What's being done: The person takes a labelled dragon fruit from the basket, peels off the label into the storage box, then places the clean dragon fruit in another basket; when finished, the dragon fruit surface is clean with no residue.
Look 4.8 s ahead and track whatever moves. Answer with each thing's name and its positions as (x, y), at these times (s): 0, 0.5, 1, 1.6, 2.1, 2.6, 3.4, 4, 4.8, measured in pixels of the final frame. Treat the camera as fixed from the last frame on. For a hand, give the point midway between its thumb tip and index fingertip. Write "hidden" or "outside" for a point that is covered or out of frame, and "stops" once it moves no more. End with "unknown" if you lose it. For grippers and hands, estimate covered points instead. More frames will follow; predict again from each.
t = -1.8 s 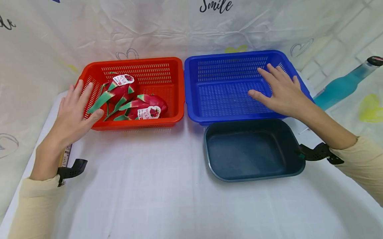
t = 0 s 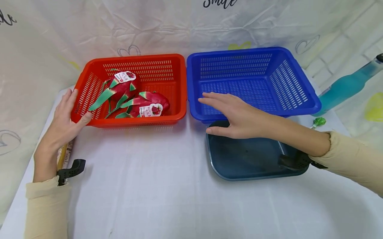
white and red sticker label: (151, 110) (151, 110) (151, 110) (151, 110) (149, 110) (145, 102) (143, 101) stops
right hand: (208, 116) (179, 112) (157, 103) (149, 103) (147, 107) (149, 102) (147, 102) stops

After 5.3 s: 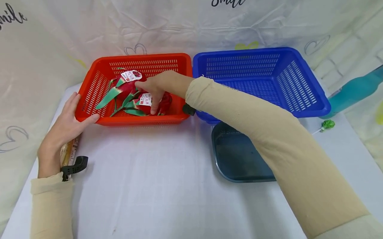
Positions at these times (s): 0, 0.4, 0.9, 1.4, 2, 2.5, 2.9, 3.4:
red dragon fruit with green scales: (151, 103) (151, 103) (151, 102) (151, 103) (151, 102) (148, 103) (147, 102) (149, 94)
white and red sticker label: (147, 100) (147, 100) (147, 99) (146, 99) (147, 98) (145, 100) (144, 99) (147, 88)
right hand: (147, 102) (149, 102) (148, 102) (148, 102) (148, 101) (145, 104) (144, 103) (146, 93)

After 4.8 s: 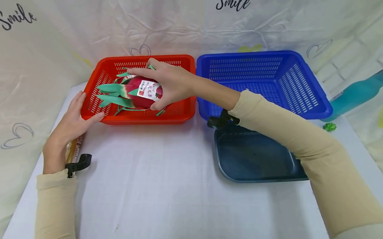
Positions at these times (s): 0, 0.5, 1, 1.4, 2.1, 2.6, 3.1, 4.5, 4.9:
red dragon fruit with green scales: (144, 92) (141, 114) (146, 139) (154, 154) (159, 158) (159, 158) (159, 159) (162, 154) (162, 154)
white and red sticker label: (149, 90) (151, 115) (154, 139) (160, 153) (161, 157) (160, 157) (160, 157) (164, 155) (164, 155)
left hand: (97, 101) (97, 102) (98, 102) (97, 101) (97, 101) (98, 101) (105, 101) (162, 152) (163, 152)
right hand: (144, 90) (142, 115) (147, 140) (153, 154) (158, 159) (157, 159) (158, 158) (176, 155) (170, 157)

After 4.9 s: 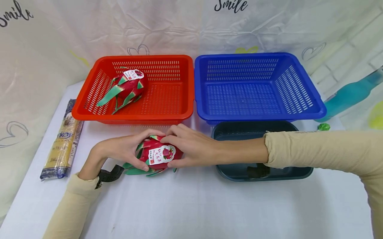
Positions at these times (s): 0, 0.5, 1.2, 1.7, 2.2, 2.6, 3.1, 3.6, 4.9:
white and red sticker label: (162, 155) (161, 156) (161, 156) (162, 158) (161, 159) (162, 160) (163, 159) (164, 159) (172, 173)
right hand: (169, 156) (165, 157) (165, 153) (168, 153) (168, 154) (167, 154) (168, 155) (168, 155) (175, 166)

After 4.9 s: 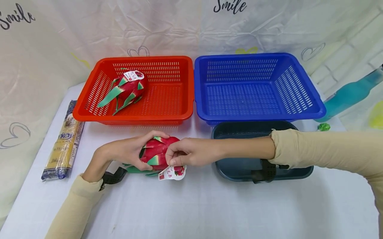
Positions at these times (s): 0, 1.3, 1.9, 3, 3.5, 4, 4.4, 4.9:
white and red sticker label: (172, 173) (225, 148) (231, 148) (226, 147) stops
right hand: (175, 166) (228, 141) (235, 143) (232, 146) (231, 147) (233, 148) (235, 150) (237, 150)

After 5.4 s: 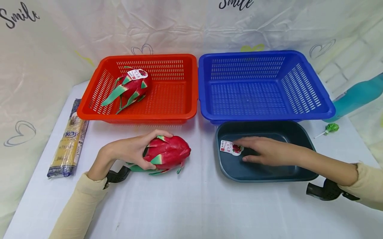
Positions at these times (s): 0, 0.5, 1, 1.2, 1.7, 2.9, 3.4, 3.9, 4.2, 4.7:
red dragon fruit with green scales: (166, 152) (166, 152) (166, 151) (166, 151) (166, 152) hidden (166, 151) (166, 151) (169, 152) (173, 155)
right hand: (243, 152) (245, 151) (249, 144) (249, 145) (280, 141) (328, 94) (323, 99) stops

